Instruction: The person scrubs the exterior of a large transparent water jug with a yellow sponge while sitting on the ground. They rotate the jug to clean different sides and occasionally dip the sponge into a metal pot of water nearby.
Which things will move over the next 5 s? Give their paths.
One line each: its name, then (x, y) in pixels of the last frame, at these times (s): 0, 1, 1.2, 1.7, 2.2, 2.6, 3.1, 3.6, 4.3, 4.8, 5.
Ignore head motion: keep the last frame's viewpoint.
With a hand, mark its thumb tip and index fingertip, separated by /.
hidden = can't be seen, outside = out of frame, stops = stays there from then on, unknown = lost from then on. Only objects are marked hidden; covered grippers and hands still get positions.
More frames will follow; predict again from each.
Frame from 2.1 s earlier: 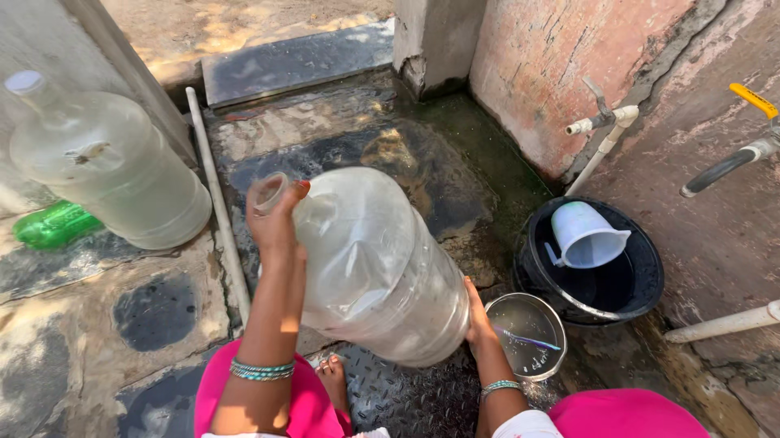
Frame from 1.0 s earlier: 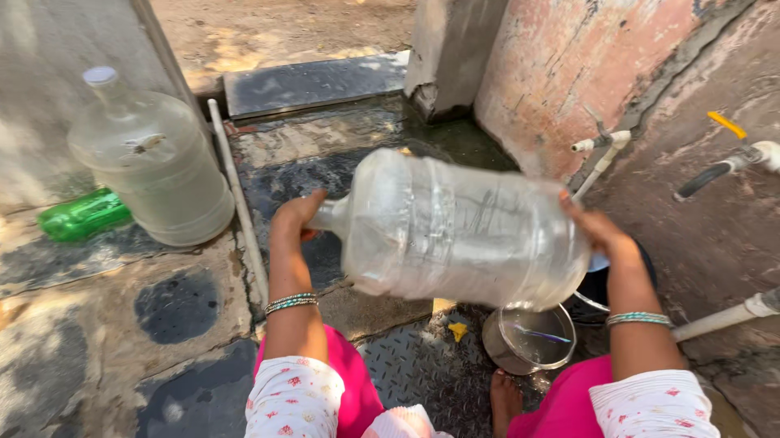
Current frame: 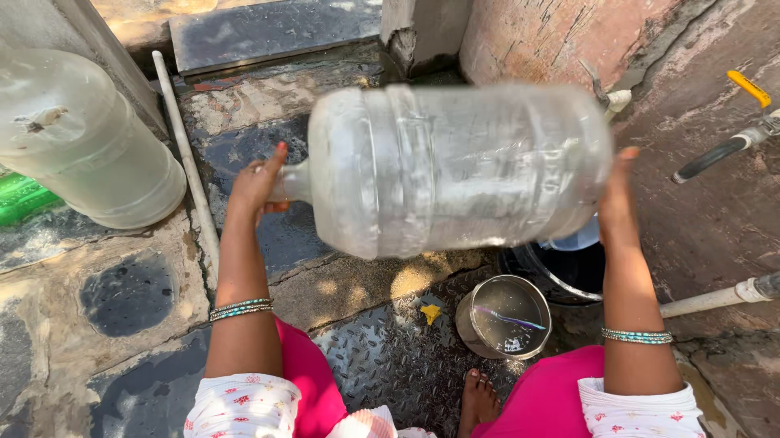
large transparent water jug: (453, 170) (457, 143) (427, 231) (475, 130) (435, 208) (461, 108) (447, 158) (435, 133) (430, 189) (474, 120) (500, 150)
left hand: (281, 152)/(276, 175) (239, 139)/(247, 162) (273, 175)/(270, 207) (221, 152)/(216, 146) (275, 173)/(268, 196) (237, 145)/(230, 136) (264, 153)/(260, 168) (237, 151)/(233, 150) (264, 173)/(259, 185) (237, 154)/(226, 133) (245, 160)/(244, 147)
right hand: (624, 168)/(623, 171) (628, 182)/(607, 162) (553, 197)/(545, 208) (638, 194)/(625, 159) (580, 170)/(563, 173) (642, 163)/(628, 132) (615, 169)/(576, 162) (588, 167)/(586, 156) (567, 171)/(556, 174) (652, 189)/(628, 149) (661, 184)/(635, 137)

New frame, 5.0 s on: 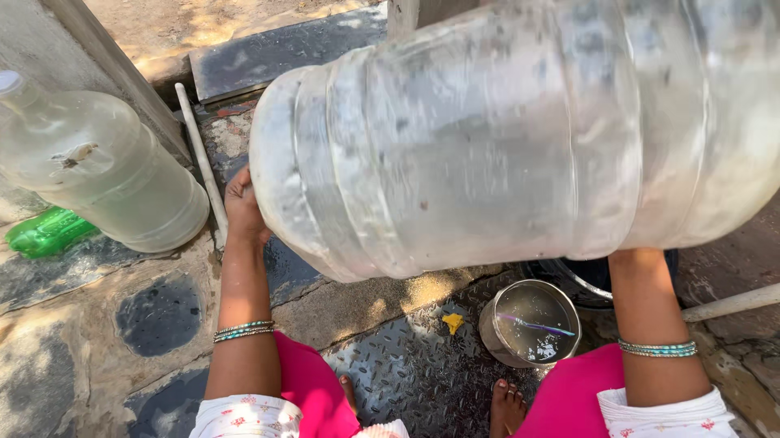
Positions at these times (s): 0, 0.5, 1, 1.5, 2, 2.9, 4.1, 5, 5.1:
large transparent water jug: (518, 136) (448, 234) (486, 127) (455, 210) (513, 114) (449, 179) (485, 101) (454, 192) (477, 111)
left hand: (266, 169)/(265, 156) (289, 202)/(293, 217) (239, 159)/(242, 144) (295, 189)/(296, 213) (251, 159)/(249, 150) (277, 180)/(280, 187) (232, 166)/(224, 149) (290, 174)/(291, 187) (254, 165)/(249, 148)
right hand: (700, 155)/(666, 109) (567, 182)/(568, 204) (686, 160)/(657, 131) (608, 172)/(594, 174) (717, 159)/(690, 114) (587, 182)/(585, 169) (660, 174)/(636, 137) (587, 170)/(586, 185) (671, 171)/(644, 146)

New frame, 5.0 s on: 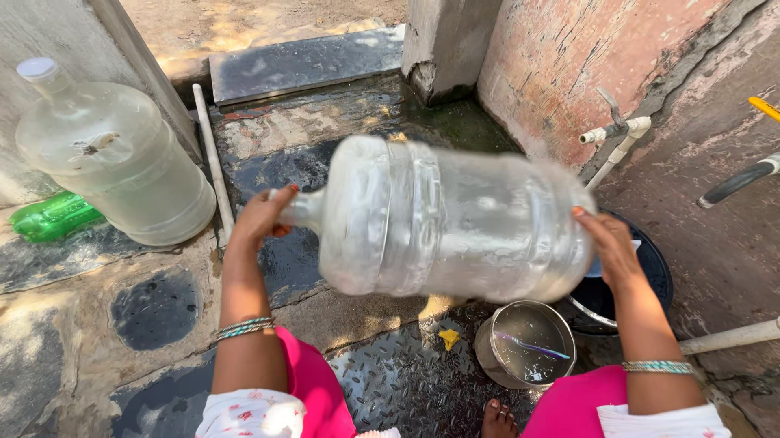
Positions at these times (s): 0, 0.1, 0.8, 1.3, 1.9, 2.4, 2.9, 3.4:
large transparent water jug: (451, 221) (481, 148) (431, 266) (484, 173) (432, 256) (493, 158) (457, 228) (482, 162)
left hand: (292, 191)/(291, 204) (260, 181)/(257, 164) (294, 209)/(284, 233) (229, 178)/(242, 178) (283, 215)/(280, 233) (252, 174)/(253, 162) (289, 202)/(292, 219) (255, 182)/(253, 169)
right hand: (579, 211)/(577, 225) (658, 219)/(634, 194) (560, 227)/(544, 233) (659, 227)/(625, 201) (567, 219)/(544, 227) (637, 234)/(631, 199) (604, 221)/(580, 211) (669, 230)/(635, 197)

